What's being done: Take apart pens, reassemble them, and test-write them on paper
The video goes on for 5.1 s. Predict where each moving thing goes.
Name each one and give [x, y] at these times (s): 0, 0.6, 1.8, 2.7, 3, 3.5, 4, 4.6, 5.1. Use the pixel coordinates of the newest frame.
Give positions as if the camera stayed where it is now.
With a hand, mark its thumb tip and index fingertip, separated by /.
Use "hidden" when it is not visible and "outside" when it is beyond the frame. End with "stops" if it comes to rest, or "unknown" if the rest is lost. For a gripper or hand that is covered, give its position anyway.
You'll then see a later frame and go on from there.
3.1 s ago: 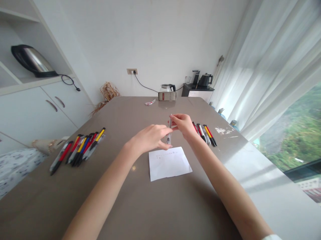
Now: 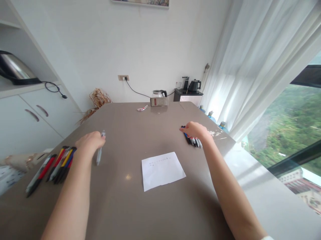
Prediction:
clear pen with gray grip: [100, 148] [156, 130] [156, 130] [155, 137] [153, 137] [153, 133] [157, 135] stops
left hand: [109, 135]/[100, 139] [154, 133]/[155, 131] [149, 132]/[146, 138] [155, 138]/[146, 144] [152, 135]/[147, 146] [147, 132]/[142, 141] [159, 141]/[151, 141] [159, 141]/[153, 148] [155, 134]/[150, 143]
right hand: [181, 130]/[188, 136] [157, 126]/[156, 136] [170, 124]/[171, 132] [166, 131]/[172, 135] [162, 130]/[167, 137] [162, 127]/[161, 135] [164, 127]/[168, 136] [162, 131]/[167, 139] [164, 129]/[165, 140]

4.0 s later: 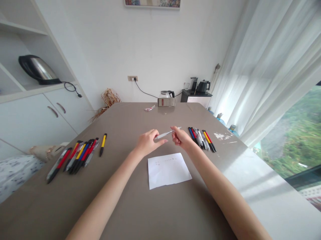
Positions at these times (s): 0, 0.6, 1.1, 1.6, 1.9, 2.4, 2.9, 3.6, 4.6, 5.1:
left hand: [166, 141]/[158, 140] [166, 141]/[160, 147] [163, 134]/[157, 142] [168, 138]/[162, 140] [168, 146]/[160, 142] [160, 135]/[160, 143] [164, 136]/[161, 130] [163, 143]/[164, 146] [165, 134]/[164, 139] [162, 135]/[163, 140]
right hand: [171, 127]/[175, 136] [169, 131]/[174, 139] [171, 129]/[172, 140] [167, 129]/[173, 137] [163, 137]/[170, 141] [163, 133]/[169, 139] [171, 127]/[172, 135] [161, 138]/[165, 144] [168, 127]/[169, 132] [170, 127]/[171, 126]

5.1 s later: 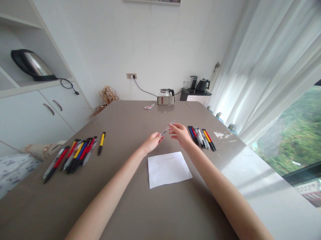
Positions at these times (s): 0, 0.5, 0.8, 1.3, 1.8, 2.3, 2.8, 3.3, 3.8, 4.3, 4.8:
clear pen with gray grip: [166, 131] [166, 135] [164, 134] [164, 133] [164, 134] [163, 134] [161, 133] [153, 134] [154, 139] stops
left hand: [162, 134]/[163, 139] [161, 136]/[162, 139] [158, 136]/[159, 138] [159, 136]/[158, 139] [159, 137]/[159, 138] [159, 138]/[158, 139] [158, 136]/[158, 137] [158, 134]/[157, 139] [160, 134]/[161, 136] stops
right hand: [170, 125]/[171, 125] [171, 127]/[175, 125] [171, 128]/[175, 123] [171, 127]/[172, 126] [171, 129]/[172, 127] [172, 130]/[172, 126] [173, 130]/[174, 126] [177, 128]/[178, 126] [173, 127]/[175, 123] [169, 127]/[171, 122] [170, 126]/[172, 122]

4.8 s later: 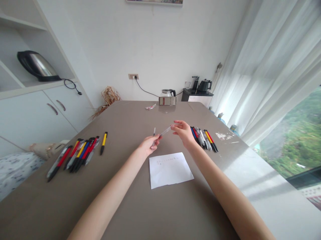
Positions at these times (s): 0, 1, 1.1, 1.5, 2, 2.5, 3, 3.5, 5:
clear upper pen barrel: [167, 131] [164, 139] [165, 139] [170, 139] [168, 142] [167, 138] [170, 132] [168, 137] [166, 143]
thin pen ink refill: [154, 131] [157, 131] [157, 131] [158, 132] [160, 135] [161, 136] stops
left hand: [160, 136]/[161, 137] [164, 139]/[162, 138] [164, 139]/[163, 139] [159, 138]/[160, 137] [160, 142]/[158, 142] [161, 142]/[160, 142] [163, 145]/[161, 145] [162, 141]/[160, 143] [161, 141]/[160, 141]
right hand: [172, 127]/[174, 122] [165, 140]/[164, 139] [166, 140]/[164, 139] [171, 141]/[169, 140] [170, 142]/[166, 143] [170, 139]/[165, 138] [172, 134]/[167, 130] [170, 139]/[164, 135] [169, 141]/[165, 141]

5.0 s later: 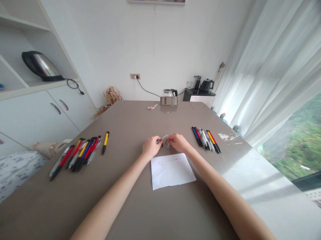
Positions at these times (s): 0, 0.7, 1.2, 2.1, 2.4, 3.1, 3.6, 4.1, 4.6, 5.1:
clear pen with gray grip: [160, 140] [162, 138] [161, 138] [160, 138] [158, 139] [159, 141] [164, 136] [166, 135] stops
thin pen ink refill: [165, 137] [166, 134] [167, 133] [171, 132] [171, 130] [169, 138] [170, 143] stops
left hand: [163, 142]/[162, 141] [165, 139]/[166, 140] [163, 137]/[165, 140] [160, 136]/[163, 140] [157, 136]/[161, 138] [159, 135]/[159, 134] stops
right hand: [171, 141]/[167, 141] [170, 134]/[168, 133] [175, 129]/[173, 130] [182, 128]/[179, 127] [181, 129]/[180, 129] [174, 145]/[174, 145] [170, 134]/[170, 139] [170, 131]/[170, 132] [172, 129]/[172, 133] [173, 129]/[172, 133]

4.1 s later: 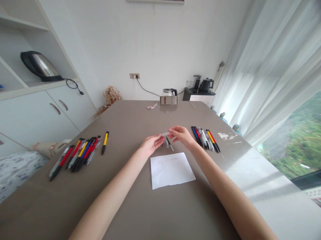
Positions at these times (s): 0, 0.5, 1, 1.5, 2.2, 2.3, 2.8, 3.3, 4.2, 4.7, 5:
clear pen with gray grip: [165, 135] [166, 133] [167, 133] [171, 133] [173, 136] [173, 136] [174, 138] [173, 142] [175, 141] [163, 134] [156, 134]
left hand: [161, 136]/[161, 135] [161, 136]/[161, 136] [160, 136]/[160, 135] [159, 138]/[159, 136] [162, 142]/[160, 142] [162, 143]/[160, 142] [160, 140]/[159, 141] [159, 140]/[159, 142] [158, 139]/[159, 137] [163, 134]/[164, 132] [155, 131]/[156, 130]
right hand: [170, 130]/[170, 132] [171, 129]/[171, 132] [172, 129]/[171, 132] [176, 128]/[175, 131] [174, 132]/[174, 131] [174, 132]/[174, 131] [175, 131]/[174, 133] [175, 136]/[175, 140] [177, 136]/[176, 135] [169, 132]/[166, 130] [162, 146]/[162, 141]

